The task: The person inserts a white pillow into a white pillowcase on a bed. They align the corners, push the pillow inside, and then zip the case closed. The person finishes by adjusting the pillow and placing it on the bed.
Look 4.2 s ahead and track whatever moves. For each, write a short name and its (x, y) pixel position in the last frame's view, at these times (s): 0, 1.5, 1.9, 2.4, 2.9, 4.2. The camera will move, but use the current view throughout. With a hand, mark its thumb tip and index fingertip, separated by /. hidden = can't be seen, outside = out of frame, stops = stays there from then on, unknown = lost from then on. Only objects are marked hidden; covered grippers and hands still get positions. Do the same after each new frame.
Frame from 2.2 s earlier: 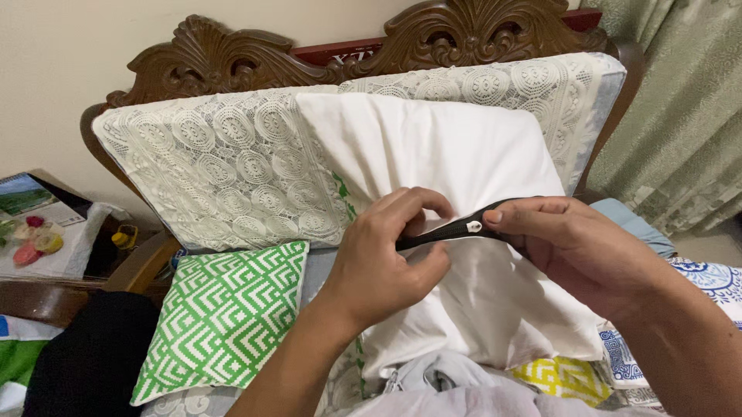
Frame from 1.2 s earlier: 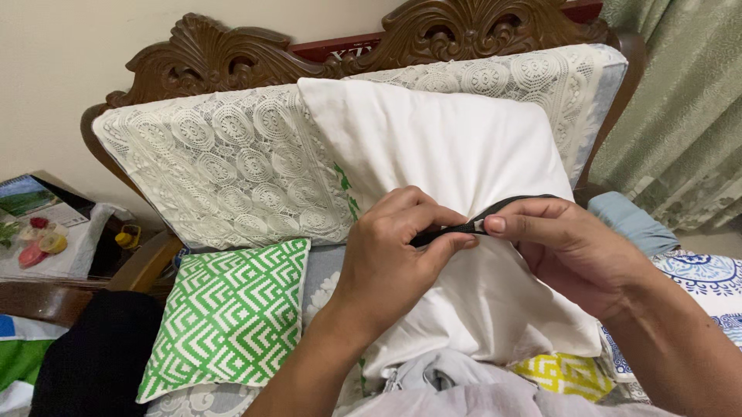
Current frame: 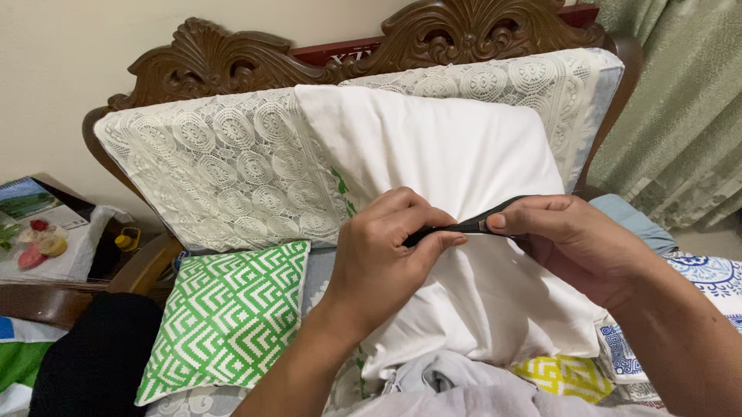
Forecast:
white pillow in a black-zippered pillowcase: (452, 224) (464, 233) (465, 232) (466, 231) (461, 231) (466, 224)
left hand: (456, 237)/(449, 225) (467, 234)/(465, 219) (466, 232)/(463, 223) (465, 236)/(463, 222) (459, 239)/(456, 227) (467, 222)/(472, 197)
right hand: (498, 219)/(488, 230) (486, 218)/(477, 231) (485, 220)/(475, 232) (490, 224)/(483, 235) (496, 225)/(488, 235) (495, 205)/(485, 209)

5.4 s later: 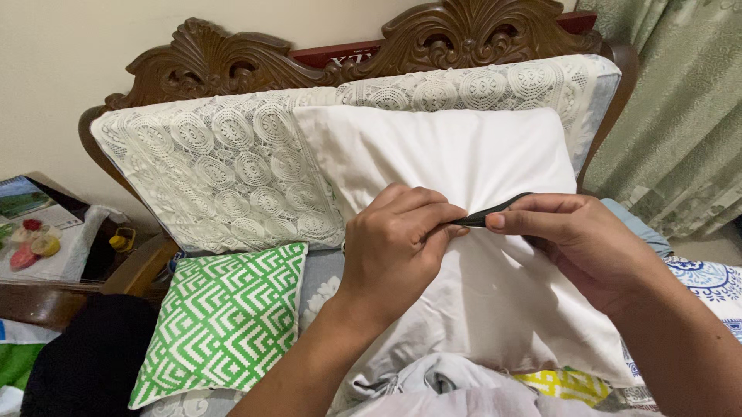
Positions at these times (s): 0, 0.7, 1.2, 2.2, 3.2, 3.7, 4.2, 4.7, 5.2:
left hand: (458, 228)/(461, 217) (454, 227)/(457, 218) (446, 226)/(448, 215) (467, 227)/(466, 219) (465, 234)/(464, 226) (465, 236)/(462, 226) (457, 243)/(455, 225) (471, 248)/(467, 222) (464, 249)/(464, 237)
right hand: (500, 218)/(494, 227) (506, 221)/(505, 229) (514, 214)/(502, 218) (505, 213)/(497, 222) (517, 224)/(507, 230) (525, 223)/(512, 229) (520, 217)/(514, 226) (505, 226)/(492, 231) (490, 235)/(483, 246)

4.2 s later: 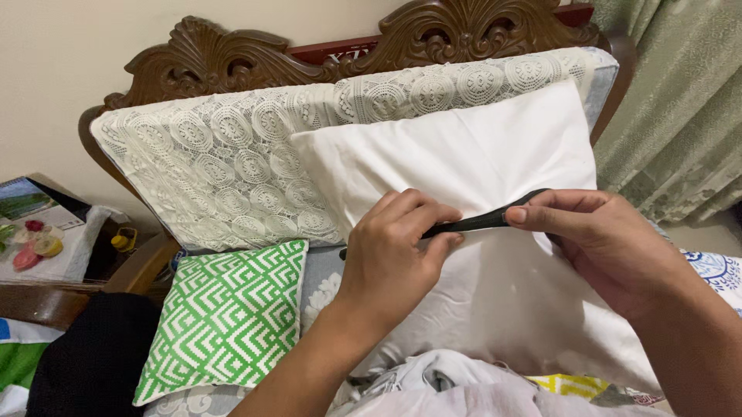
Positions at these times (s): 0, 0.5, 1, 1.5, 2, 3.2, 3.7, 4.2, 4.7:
left hand: (458, 238)/(456, 220) (472, 243)/(467, 217) (465, 244)/(465, 232) (465, 241)/(465, 232) (463, 243)/(463, 233) (453, 248)/(453, 242) (473, 259)/(465, 227) (467, 249)/(468, 240) (467, 250)/(466, 243)
right hand: (521, 211)/(515, 221) (506, 221)/(493, 226) (491, 230)/(484, 241) (500, 231)/(488, 238) (508, 232)/(498, 239) (486, 247)/(489, 255) (497, 238)/(490, 242) (494, 249)/(483, 251) (492, 247)/(485, 257)

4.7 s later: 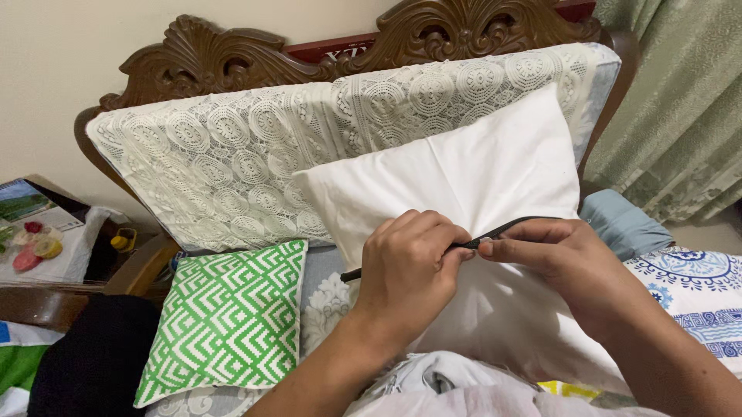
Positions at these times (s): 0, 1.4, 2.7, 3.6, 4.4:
white pillow in a black-zippered pillowcase: (466, 241) (458, 245) (467, 246) (447, 250) (447, 249)
left hand: (464, 250)/(463, 243) (454, 250)/(456, 246) (468, 269)/(461, 238) (448, 269)/(445, 261) (448, 270)/(443, 265)
right hand: (490, 246)/(483, 256) (498, 250)/(494, 252) (489, 254)/(488, 260) (458, 269)/(462, 271) (466, 265)/(469, 268)

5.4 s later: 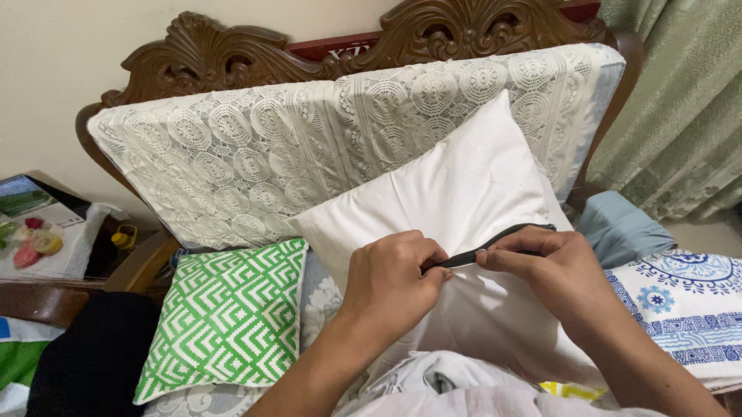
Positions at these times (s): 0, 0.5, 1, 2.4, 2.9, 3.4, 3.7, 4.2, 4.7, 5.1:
white pillow in a black-zippered pillowcase: (445, 250) (446, 246) (445, 244) (440, 248) (441, 246) (440, 247) (440, 248) (430, 245) (428, 243) (423, 240)
left hand: (447, 272)/(442, 266) (448, 269)/(435, 264) (462, 264)/(462, 236) (458, 256)/(448, 258) (458, 262)/(446, 260) (460, 268)/(446, 265) (460, 270)/(443, 267) (444, 271)/(424, 272) (461, 274)/(456, 244) (457, 265)/(459, 248)
right hand: (486, 258)/(487, 263) (479, 251)/(483, 258) (477, 255)/(472, 254) (478, 258)/(473, 257) (482, 258)/(476, 254) (488, 257)/(478, 255) (492, 256)/(483, 255) (500, 251)/(498, 256) (489, 246)/(487, 247) (476, 259)/(478, 256)

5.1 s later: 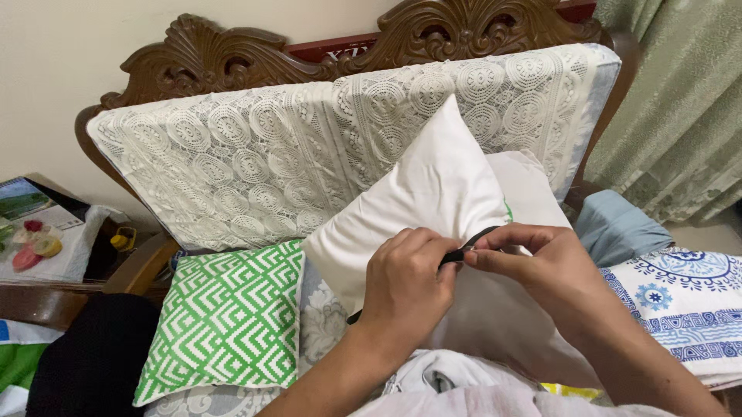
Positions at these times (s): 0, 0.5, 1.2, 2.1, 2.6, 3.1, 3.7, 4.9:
white pillow in a black-zippered pillowcase: (422, 241) (418, 242) (415, 243) (413, 242) (412, 243) (406, 241) stops
left hand: (456, 265)/(457, 248) (445, 263)/(447, 261) (444, 267)/(446, 264) (437, 270)/(437, 264) (466, 273)/(453, 250) (456, 261)/(444, 257) (454, 263)/(445, 259) (446, 272)/(439, 271)
right hand: (475, 259)/(476, 256) (474, 262)/(476, 255) (479, 259)/(477, 257) (493, 250)/(483, 248) (483, 245)/(483, 250) (477, 254)/(474, 255) (473, 255)/(471, 256) (482, 255)/(477, 259)

